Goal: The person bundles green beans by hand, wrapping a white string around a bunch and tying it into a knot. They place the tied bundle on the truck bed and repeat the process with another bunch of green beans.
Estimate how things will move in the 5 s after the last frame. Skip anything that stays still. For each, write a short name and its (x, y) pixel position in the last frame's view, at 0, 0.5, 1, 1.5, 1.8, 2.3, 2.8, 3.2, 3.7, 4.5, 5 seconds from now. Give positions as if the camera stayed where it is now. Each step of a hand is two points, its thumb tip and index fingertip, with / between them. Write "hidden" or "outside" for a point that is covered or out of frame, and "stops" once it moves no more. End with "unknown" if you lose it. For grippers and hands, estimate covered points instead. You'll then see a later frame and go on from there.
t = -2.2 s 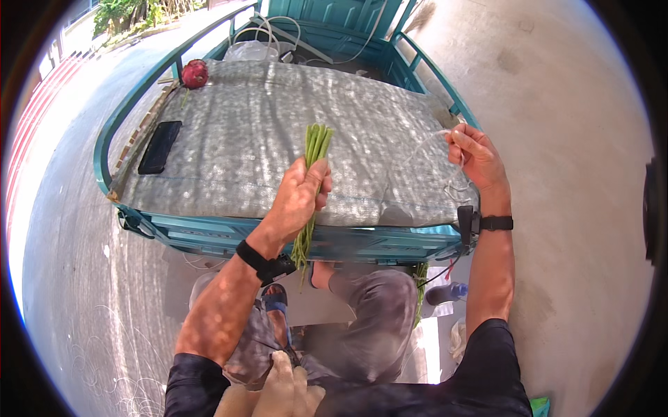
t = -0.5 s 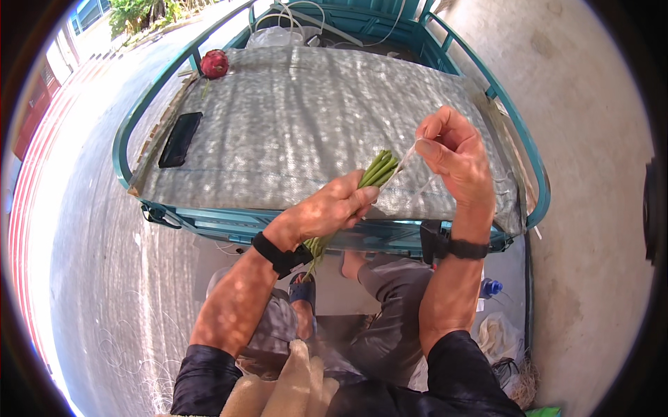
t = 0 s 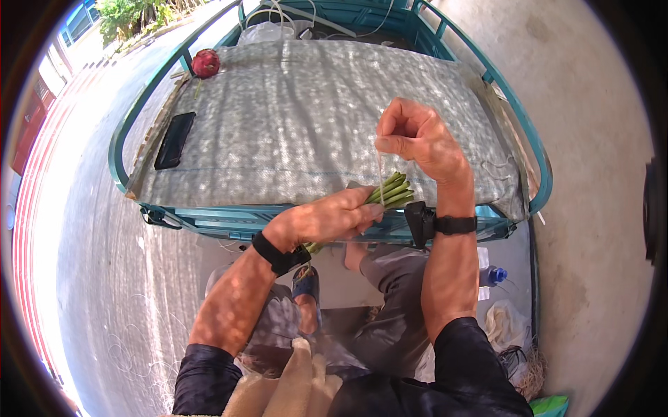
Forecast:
bunch of green beans: (350, 211) (348, 202) (310, 174) (338, 205) (334, 184) (323, 179) (325, 183) (327, 181) (327, 179) (332, 189) (336, 192)
white string: (380, 179) (362, 179) (321, 148) (365, 190) (350, 154) (334, 145) (337, 150) (326, 152) (326, 150) (330, 154) (343, 152)
left hand: (382, 207)/(373, 217) (372, 196)/(371, 202) (328, 159)/(322, 151) (356, 205)/(359, 187) (360, 164)/(362, 165) (337, 147)/(336, 141) (329, 139)/(337, 146) (322, 135)/(339, 143) (316, 132)/(336, 139) (326, 146)/(340, 147) (337, 150)/(350, 157)
right hand: (376, 141)/(388, 133) (363, 156)/(367, 152) (357, 170)/(359, 165) (365, 168)/(366, 166) (367, 153)/(361, 149) (354, 154)/(356, 156) (352, 145)/(350, 147) (374, 133)/(368, 130) (332, 156)/(340, 161) (345, 150)/(345, 145) (357, 152)/(358, 149)

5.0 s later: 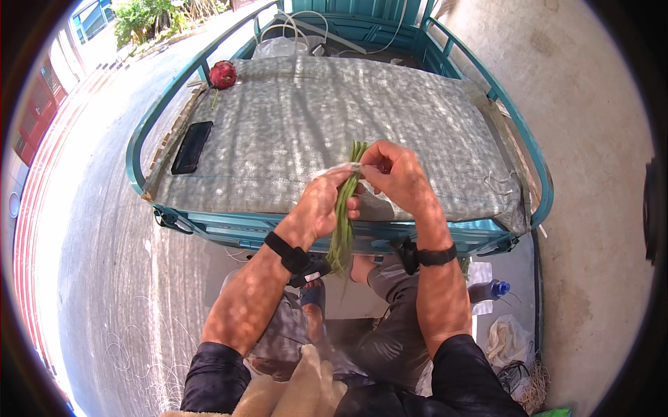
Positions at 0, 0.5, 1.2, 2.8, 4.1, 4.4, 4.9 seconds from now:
white string: (352, 166) (353, 154) (352, 158) (365, 173) (353, 159) (351, 162) (349, 164)
left hand: (346, 163)/(359, 171) (357, 166)/(363, 170) (356, 159)/(359, 169) (366, 168)/(368, 176) (345, 152)/(345, 144) (343, 157)/(346, 147) (345, 158)/(350, 153)
right hand: (366, 166)/(366, 163) (366, 158)/(366, 157) (364, 160)/(367, 159) (375, 174)/(380, 172) (359, 153)/(363, 146) (356, 160)/(361, 153) (358, 164)/(362, 158)

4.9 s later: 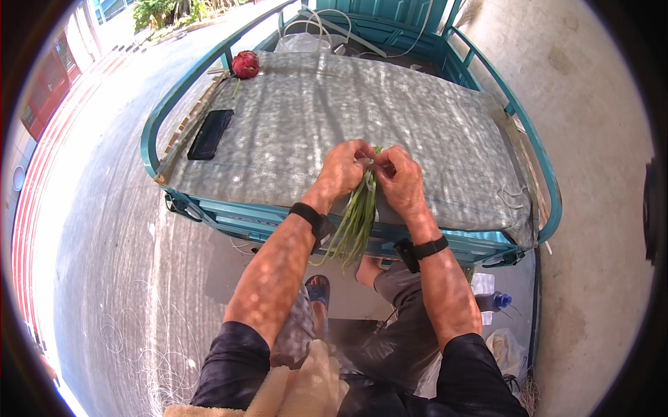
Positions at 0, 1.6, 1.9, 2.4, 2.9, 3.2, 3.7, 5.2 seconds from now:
bunch of green beans: (361, 203) (362, 203) (361, 199) (362, 195) (386, 177) (397, 174) (425, 189) (397, 189)
white string: (368, 164) (369, 164) (369, 163) (365, 161) (400, 146) (416, 149) (453, 166) (439, 137)
left hand: (365, 158)/(370, 153) (360, 153)/(357, 148) (357, 151)/(355, 147) (353, 147)/(354, 143) (358, 133)/(363, 140) (381, 146)/(402, 156) (390, 219)/(410, 173) (389, 181)/(407, 204)
right hand: (377, 164)/(382, 159) (382, 165)/(387, 163) (383, 167)/(386, 162) (370, 191)/(369, 181) (385, 183)/(372, 171) (395, 180)/(391, 160) (412, 179)/(408, 168) (417, 141)/(408, 144)

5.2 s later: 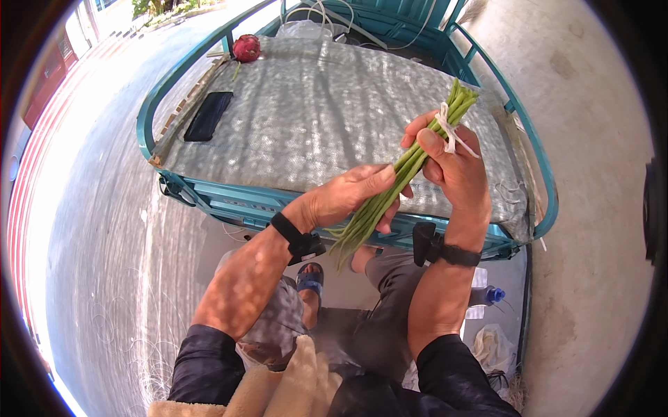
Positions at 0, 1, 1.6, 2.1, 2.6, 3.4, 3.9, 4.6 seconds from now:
bunch of green beans: (402, 175) (408, 186) (417, 188) (408, 177) (358, 169) (331, 145) (328, 142) (316, 145)
white string: (447, 125) (470, 124) (467, 152) (453, 144) (377, 121) (345, 109) (353, 114) (344, 116)
left hand: (395, 166)/(409, 191) (413, 206)/(401, 217) (427, 200)/(399, 225) (400, 186)/(388, 212) (367, 155)/(366, 168) (344, 138)/(340, 153) (344, 135)/(336, 149) (337, 140)/(322, 147)
right hand: (424, 127)/(415, 130) (464, 122)/(443, 125) (458, 141)/(443, 141) (445, 136)/(428, 137) (397, 153)/(402, 147) (397, 188)/(400, 159) stops

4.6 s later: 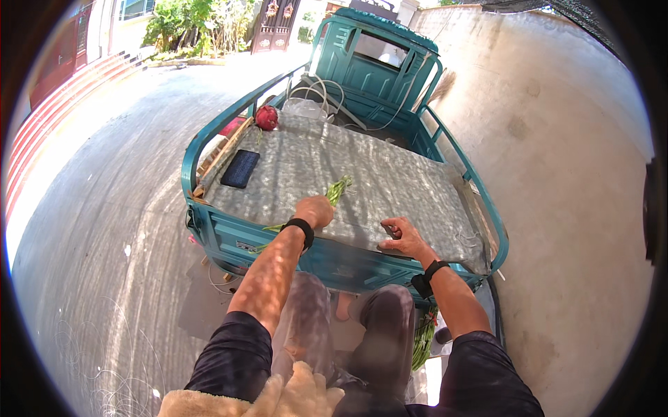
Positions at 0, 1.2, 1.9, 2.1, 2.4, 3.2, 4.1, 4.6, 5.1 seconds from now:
white string: (341, 188) (347, 187) (354, 190) (355, 191) (356, 189) (351, 189) (352, 187) (345, 192) (347, 190)
left hand: (335, 206)/(322, 211) (331, 206)/(318, 213) (329, 215)/(313, 215) (327, 215)/(312, 215) (327, 215)/(315, 215) (320, 215)/(307, 217) (323, 213)/(312, 218) (321, 216)/(311, 220) (319, 214)/(307, 217)
right hand: (380, 243)/(384, 221) (380, 243)/(382, 222) (384, 253)/(385, 233) (385, 258)/(385, 237) (385, 258)/(385, 239) (384, 253)/(383, 238) stops

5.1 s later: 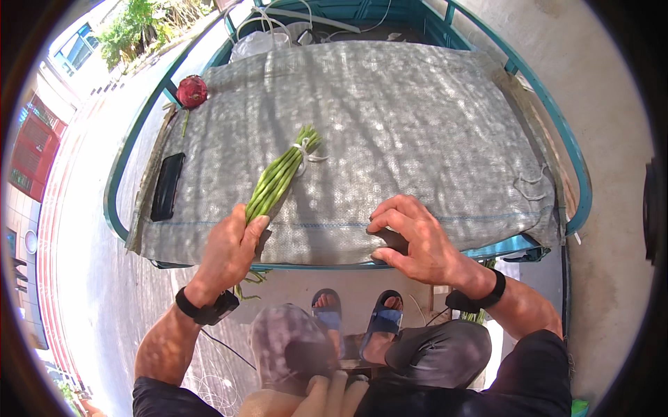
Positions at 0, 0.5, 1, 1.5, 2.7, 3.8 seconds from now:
bunch of green beans: (263, 200) (269, 195) (271, 192) (266, 190) (265, 183) (199, 178)
white string: (303, 152) (305, 153) (306, 151) (309, 147) (310, 143) (235, 98)
left hand: (263, 217)/(251, 224) (271, 210)/(254, 216) (274, 205)/(258, 209) (272, 197)/(258, 201) (272, 187)/(260, 195) (205, 171)/(214, 194)
right hand: (385, 249)/(379, 226) (384, 245)/(380, 223) (379, 241)/(377, 218) (378, 235)/(376, 209) (378, 228)/(375, 201) (506, 180)/(513, 169)

